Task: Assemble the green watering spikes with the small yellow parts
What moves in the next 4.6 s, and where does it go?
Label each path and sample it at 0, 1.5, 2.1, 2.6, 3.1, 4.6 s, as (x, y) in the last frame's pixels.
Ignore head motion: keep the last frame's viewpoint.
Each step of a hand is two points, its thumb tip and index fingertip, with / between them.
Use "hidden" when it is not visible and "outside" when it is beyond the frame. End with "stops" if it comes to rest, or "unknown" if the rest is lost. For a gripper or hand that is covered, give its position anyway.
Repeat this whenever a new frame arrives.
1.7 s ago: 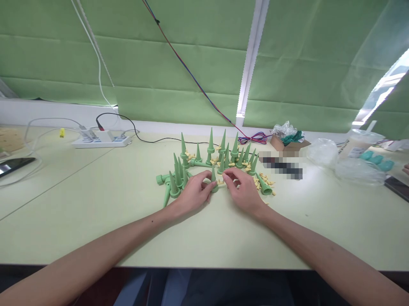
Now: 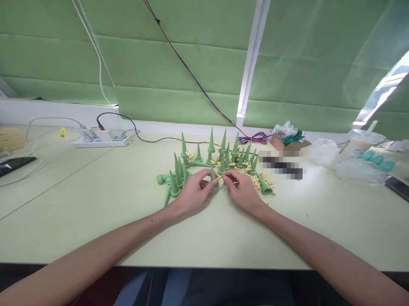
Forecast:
right hand: (224, 176)/(222, 181) (222, 179)/(219, 184) (222, 179)/(219, 183) (221, 180)/(220, 184) (221, 178)/(223, 188) (221, 179)/(229, 191)

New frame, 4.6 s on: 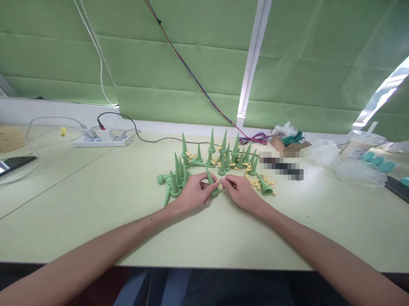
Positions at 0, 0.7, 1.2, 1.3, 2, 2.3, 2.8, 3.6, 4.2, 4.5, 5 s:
right hand: (221, 179)/(229, 191) (221, 180)/(221, 186) (222, 180)/(229, 191) (222, 179)/(229, 192) (222, 180)/(226, 190) (222, 179)/(228, 192) (221, 179)/(221, 187) (222, 178)/(229, 192) (222, 180)/(229, 191) (221, 179)/(231, 193) (221, 182)/(222, 187)

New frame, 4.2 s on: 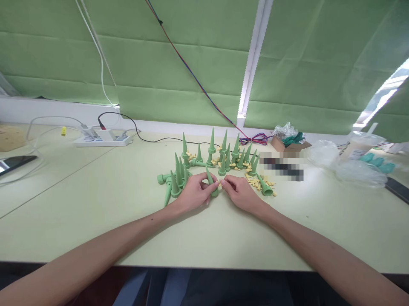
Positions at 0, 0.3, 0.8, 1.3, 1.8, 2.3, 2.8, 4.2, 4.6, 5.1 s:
left hand: (223, 182)/(219, 186) (223, 182)/(219, 187) (221, 181)/(217, 185) (222, 183)/(219, 188) (221, 182)/(219, 187) (220, 180)/(217, 186) (220, 181)/(218, 186) (220, 183)/(218, 185) (217, 184)/(219, 187) (214, 186)/(220, 187)
right hand: (222, 181)/(229, 192) (221, 180)/(231, 193) (221, 182)/(222, 188) (223, 180)/(229, 192) (222, 180)/(227, 190) (221, 184)/(219, 186) (221, 184)/(221, 189) stops

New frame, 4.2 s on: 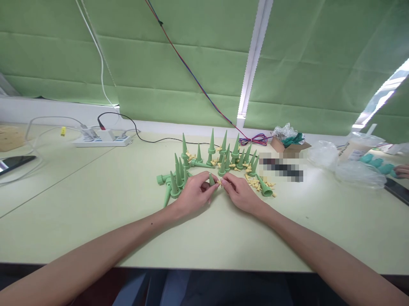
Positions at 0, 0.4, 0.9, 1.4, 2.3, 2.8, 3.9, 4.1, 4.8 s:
green watering spike: (212, 182) (211, 185) (210, 186) (210, 187) (211, 188) (211, 188) (212, 184) (212, 183) (219, 184)
left hand: (220, 184)/(218, 185) (217, 184)/(219, 188) (214, 186)/(220, 188) (213, 187)/(220, 188) (214, 187)/(220, 189) (213, 187)/(220, 188) (218, 186)/(219, 189) (219, 186)/(219, 185) (222, 193)/(225, 189)
right hand: (223, 181)/(224, 188) (223, 181)/(222, 187) (222, 181)/(222, 187) (222, 181)/(223, 189) (223, 182)/(224, 190) (223, 181)/(225, 190) (221, 181)/(229, 193) (223, 178)/(232, 191) (219, 186)/(218, 187)

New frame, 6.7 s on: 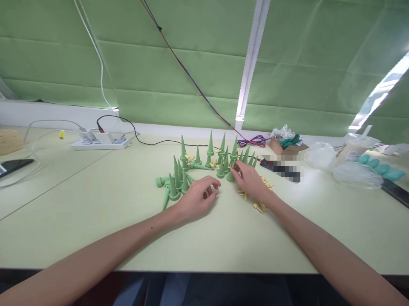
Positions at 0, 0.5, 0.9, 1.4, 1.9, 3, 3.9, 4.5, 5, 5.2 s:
green watering spike: (199, 167) (199, 167) (199, 167) (199, 167) (194, 166) (206, 173) (218, 189) (210, 184) (213, 181) (215, 185)
left hand: (217, 191)/(221, 190) (218, 192)/(222, 190) (221, 205)/(222, 211) (224, 212)/(218, 220) (222, 209)/(215, 219) (219, 212)/(223, 216) (214, 193)/(220, 196) (215, 186)/(218, 188) (215, 181)/(217, 179) (217, 186)/(217, 187)
right hand: (233, 170)/(235, 174) (232, 169)/(232, 166) (228, 175)/(226, 177) (204, 173)/(199, 171) (204, 170)/(197, 169) (212, 185)/(209, 182) (219, 192)/(216, 185) (226, 181)/(224, 178) stops

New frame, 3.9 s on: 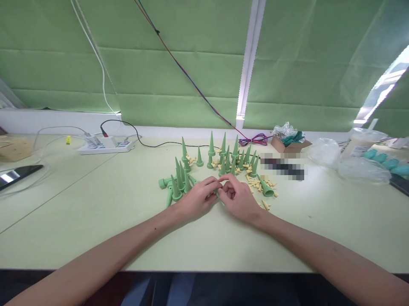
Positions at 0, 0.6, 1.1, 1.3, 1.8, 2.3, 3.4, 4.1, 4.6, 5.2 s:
green watering spike: (219, 189) (211, 183) (214, 181) (216, 184) (215, 183) stops
small yellow valve: hidden hidden hidden hidden hidden hidden (242, 187) (230, 190) (219, 192) (217, 187)
left hand: (216, 193)/(222, 195) (217, 186)/(220, 187) (217, 181)/(218, 179) (218, 186)/(219, 186) (216, 184)/(218, 183) (217, 184)/(219, 180) (222, 200)/(219, 209) (221, 197)/(219, 202) (220, 195)/(213, 203) (219, 188)/(217, 193)
right hand: (221, 191)/(218, 185) (228, 180)/(225, 177) (226, 182)/(222, 182) (228, 179)/(224, 179) (238, 170)/(234, 171) (241, 182)/(246, 187) (243, 191)/(245, 192) (225, 187)/(227, 192) (221, 189)/(222, 195) (222, 185)/(221, 190)

